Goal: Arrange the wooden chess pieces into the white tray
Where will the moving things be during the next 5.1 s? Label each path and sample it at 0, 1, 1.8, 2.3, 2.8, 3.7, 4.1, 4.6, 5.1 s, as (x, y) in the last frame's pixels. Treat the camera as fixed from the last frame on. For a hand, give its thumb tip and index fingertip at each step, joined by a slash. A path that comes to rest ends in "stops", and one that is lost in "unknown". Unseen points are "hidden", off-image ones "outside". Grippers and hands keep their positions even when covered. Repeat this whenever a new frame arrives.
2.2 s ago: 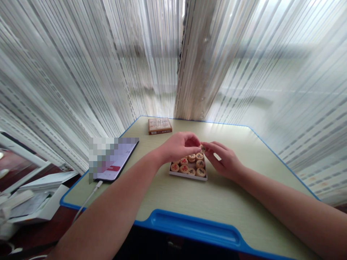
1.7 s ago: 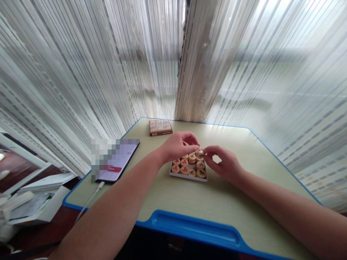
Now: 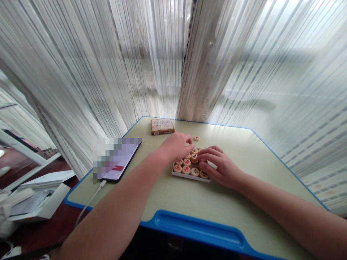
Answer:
round wooden chess piece: (196, 139) (196, 139) (191, 139) hidden hidden (211, 155) (206, 153) (194, 167) (192, 165)
left hand: (195, 145)/(191, 144) (185, 138)/(186, 139) (182, 134)/(185, 139) (188, 133)/(190, 145) (183, 135)/(178, 142) (175, 138)/(175, 138) stops
right hand: (201, 164)/(195, 161) (210, 144)/(200, 144) (187, 141)/(184, 136) (201, 148)/(196, 145) (214, 150)/(212, 147) (210, 156)/(206, 154) (205, 157)/(202, 152) (196, 170)/(193, 164) (192, 167)/(192, 161)

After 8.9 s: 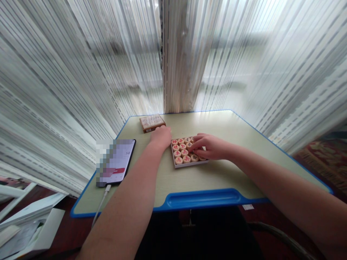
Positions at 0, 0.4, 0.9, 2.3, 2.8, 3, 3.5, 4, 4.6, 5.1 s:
round wooden chess piece: hidden hidden hidden (186, 121) (195, 138) (197, 138) (196, 138) (190, 148) stops
left hand: (170, 134)/(170, 132) (171, 134)/(170, 132) (171, 134)/(170, 132) (185, 124)/(186, 121) (196, 142)/(194, 139) (201, 146)/(197, 144) (198, 137)/(192, 141) (194, 132)/(189, 135) (187, 124)/(183, 128) (188, 126)/(184, 129)
right hand: (195, 151)/(189, 154) (196, 149)/(192, 153) (195, 150)/(189, 153) (195, 144)/(191, 145) (200, 133)/(196, 136) (200, 135)/(195, 137) (200, 136)/(194, 136) (194, 148)/(191, 148) (192, 150)/(189, 150) (189, 150)/(192, 150)

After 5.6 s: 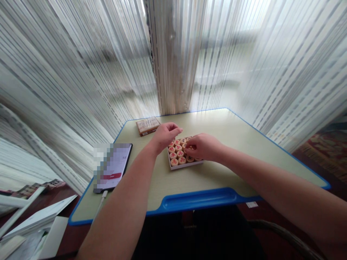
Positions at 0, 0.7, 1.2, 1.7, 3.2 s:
left hand: (184, 129)/(179, 133) (184, 136)/(181, 140) (185, 144)/(182, 145) (184, 146)/(182, 143) (177, 131)/(175, 135)

